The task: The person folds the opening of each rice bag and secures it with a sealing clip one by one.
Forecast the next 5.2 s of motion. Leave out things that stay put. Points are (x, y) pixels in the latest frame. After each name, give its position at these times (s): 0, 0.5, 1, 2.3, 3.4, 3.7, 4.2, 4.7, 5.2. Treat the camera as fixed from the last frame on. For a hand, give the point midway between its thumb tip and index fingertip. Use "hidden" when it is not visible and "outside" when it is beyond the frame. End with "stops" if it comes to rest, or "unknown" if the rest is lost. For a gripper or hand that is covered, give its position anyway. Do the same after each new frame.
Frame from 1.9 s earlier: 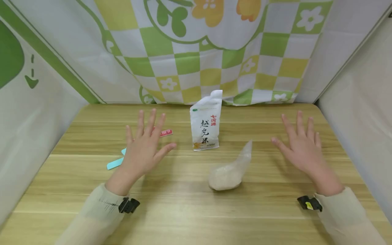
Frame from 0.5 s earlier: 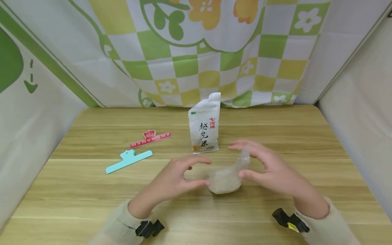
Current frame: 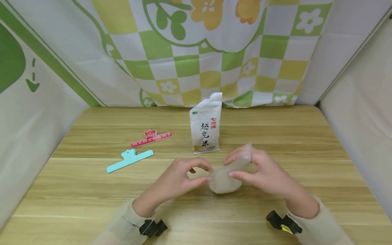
clear plastic bag of rice: (225, 179) (226, 177) (226, 172) (225, 168) stops
left hand: (206, 173) (207, 169) (206, 160) (207, 156) (209, 155) (209, 156) (213, 154) stops
right hand: (221, 168) (221, 163) (221, 152) (218, 148) (218, 149) (218, 150) (229, 151) (222, 150) (226, 148)

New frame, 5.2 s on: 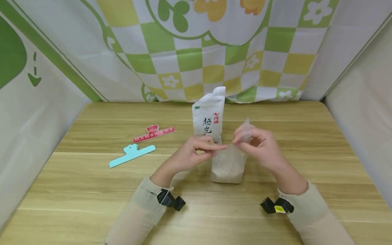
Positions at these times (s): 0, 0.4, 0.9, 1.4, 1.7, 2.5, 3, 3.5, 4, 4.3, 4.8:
right hand: (229, 144) (230, 143) (228, 143) (231, 134) (232, 133) (235, 134) (230, 134) (225, 143) (226, 144) (225, 144) (221, 146)

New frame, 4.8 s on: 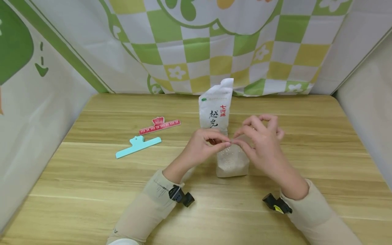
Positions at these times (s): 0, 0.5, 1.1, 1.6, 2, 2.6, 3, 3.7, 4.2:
left hand: (224, 144) (221, 145) (188, 139) (151, 134) (140, 135) (138, 140) (137, 139) (136, 141) (139, 141)

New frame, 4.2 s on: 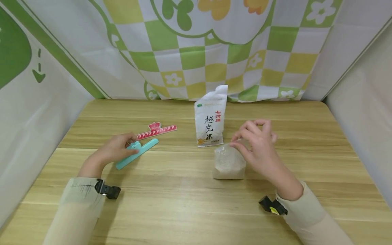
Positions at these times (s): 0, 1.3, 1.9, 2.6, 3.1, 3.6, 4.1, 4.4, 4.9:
turquoise sealing clip: (137, 152) (155, 152) (172, 152) (187, 152) (192, 154) (197, 155) (202, 153) stops
left hand: (136, 146) (151, 149) (166, 152) (182, 150) (185, 153) (189, 154) (195, 152) stops

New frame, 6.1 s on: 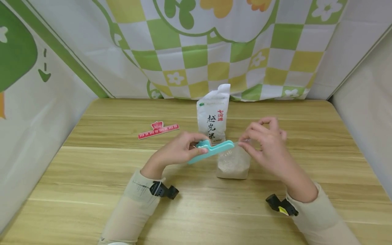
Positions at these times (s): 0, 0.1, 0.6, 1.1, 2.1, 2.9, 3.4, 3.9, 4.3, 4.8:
turquoise sealing clip: (211, 150) (211, 149) (213, 150) (215, 149) (218, 149) (219, 149) (222, 148) (224, 147) (225, 146) (229, 146)
left hand: (204, 150) (204, 150) (206, 151) (208, 150) (211, 149) (212, 149) (215, 149) (217, 148) (217, 148) (222, 148)
right hand: (233, 144) (233, 144) (233, 146) (235, 146) (239, 146) stops

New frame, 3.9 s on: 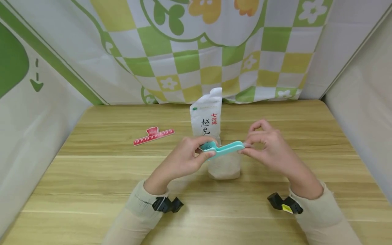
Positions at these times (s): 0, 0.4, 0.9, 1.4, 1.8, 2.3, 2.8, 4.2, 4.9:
turquoise sealing clip: (218, 150) (219, 149) (223, 149) (223, 149) (224, 148) (225, 148) stops
left hand: (211, 151) (211, 151) (216, 151) (216, 150) (216, 150) (218, 148) (217, 150) (204, 164) (208, 167)
right hand: (235, 151) (235, 151) (234, 152) (234, 152) (234, 152) (233, 150) (231, 152) (232, 165) (225, 170)

